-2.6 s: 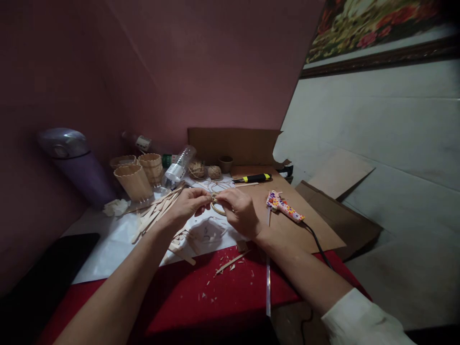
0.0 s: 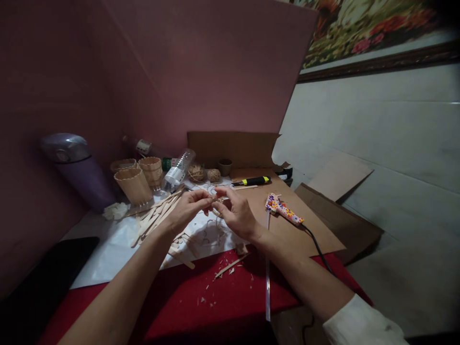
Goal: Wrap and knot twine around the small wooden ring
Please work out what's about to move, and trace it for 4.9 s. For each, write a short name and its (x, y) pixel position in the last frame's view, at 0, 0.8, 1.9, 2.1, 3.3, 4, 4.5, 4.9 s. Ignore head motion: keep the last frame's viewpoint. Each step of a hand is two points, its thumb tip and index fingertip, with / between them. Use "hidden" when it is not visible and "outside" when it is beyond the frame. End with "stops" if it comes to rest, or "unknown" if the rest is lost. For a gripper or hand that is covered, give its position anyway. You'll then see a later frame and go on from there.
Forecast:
right hand: (217, 202)/(215, 191) (218, 198)/(217, 198) (220, 199)/(222, 202) (220, 199)/(223, 203) (218, 200)/(223, 205) (226, 199)/(224, 200) (219, 198)/(217, 193) (222, 206)/(213, 200)

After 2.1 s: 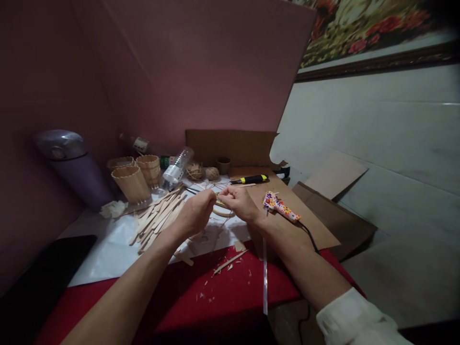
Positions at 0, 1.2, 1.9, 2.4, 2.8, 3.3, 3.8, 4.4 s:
left hand: (214, 201)/(213, 206) (213, 202)/(216, 206) (216, 204)/(212, 208) (210, 195)/(208, 197) (215, 199)/(210, 205) (212, 205)/(214, 209) (216, 200)/(215, 205) (215, 201)/(216, 202)
right hand: (218, 196)/(221, 201) (217, 198)/(221, 202) (224, 196)/(222, 198) (217, 195)/(215, 191) (220, 204)/(211, 198) (219, 203)/(216, 204) (219, 201)/(220, 200) (219, 192)/(222, 197)

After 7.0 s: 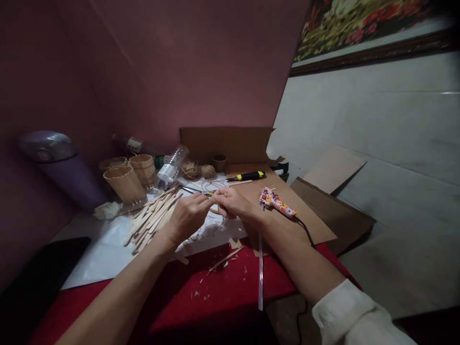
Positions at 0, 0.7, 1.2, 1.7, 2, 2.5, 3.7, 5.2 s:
left hand: (209, 204)/(214, 205) (205, 196)/(203, 199) (212, 198)/(207, 204) (208, 200)/(211, 201) (208, 199)/(213, 200) (211, 202)/(212, 203) (205, 192)/(205, 195) (210, 198)/(209, 202)
right hand: (213, 198)/(216, 202) (216, 190)/(215, 191) (211, 197)/(208, 195) (211, 196)/(215, 200) (213, 196)/(218, 201) (213, 200)/(217, 204) (223, 186)/(218, 184) (209, 198)/(213, 198)

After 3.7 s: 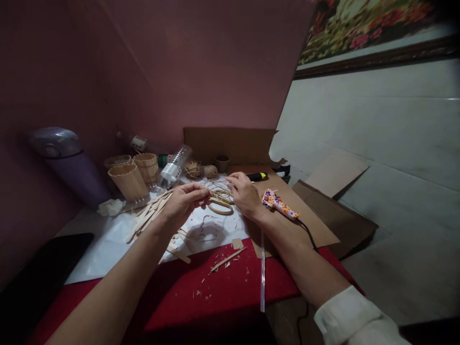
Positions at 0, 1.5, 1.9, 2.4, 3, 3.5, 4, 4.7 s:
thin piece of jute twine: (214, 193) (213, 198) (214, 199) (214, 198) (213, 198) (212, 196) (214, 202) (215, 200)
left hand: (209, 192)/(209, 194) (213, 198)/(212, 201) (212, 197)/(215, 202) (213, 198)/(213, 198) (212, 193)/(210, 208) (213, 194)/(215, 195) (211, 203)/(214, 205) (218, 206)/(215, 207)
right hand: (226, 186)/(221, 184) (212, 198)/(217, 197) (215, 201)/(223, 201) (216, 199)/(225, 199) (216, 199)/(221, 199) (218, 200)/(218, 203) (217, 202)/(218, 205) (220, 196)/(219, 196)

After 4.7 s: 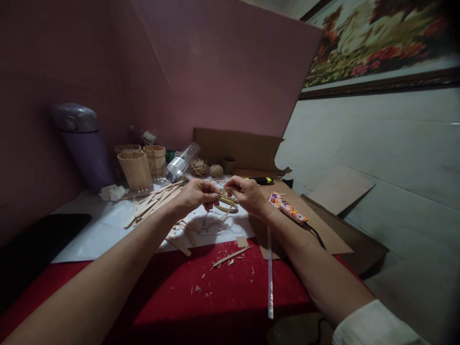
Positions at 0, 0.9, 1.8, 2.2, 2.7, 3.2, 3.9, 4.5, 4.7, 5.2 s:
left hand: (225, 197)/(222, 198) (224, 188)/(222, 190) (225, 197)/(223, 202) (221, 195)/(220, 201) (218, 197)/(220, 199) (212, 189)/(215, 192) (216, 200)/(220, 202) (225, 194)/(221, 198) (217, 188)/(216, 191) (215, 188)/(215, 191)
right hand: (227, 189)/(226, 190) (226, 186)/(219, 186) (225, 191)/(227, 202) (229, 195)/(228, 200) (226, 198)/(233, 205) (220, 191)/(219, 189) (226, 194)/(221, 198) (239, 187)/(231, 187) (249, 181)/(241, 169) (222, 192)/(219, 195)

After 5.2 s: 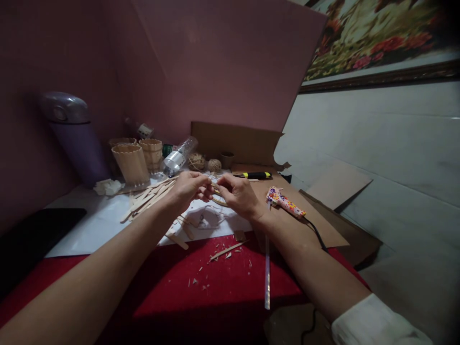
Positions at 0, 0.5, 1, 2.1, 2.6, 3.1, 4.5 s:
thin piece of jute twine: (213, 185) (214, 186) (216, 188) (220, 188) (222, 189) (216, 187) (220, 192)
left hand: (212, 182)/(213, 185) (216, 185)/(212, 191) (219, 190)/(210, 198) (220, 197)/(220, 193) (219, 197)/(214, 201) (216, 187)/(216, 188) (220, 197)/(220, 199)
right hand: (220, 186)/(217, 189) (222, 188)/(217, 188) (223, 191)/(215, 189) (223, 192)/(228, 198) (233, 180)/(228, 182) (216, 185)/(217, 190) (223, 197)/(225, 202)

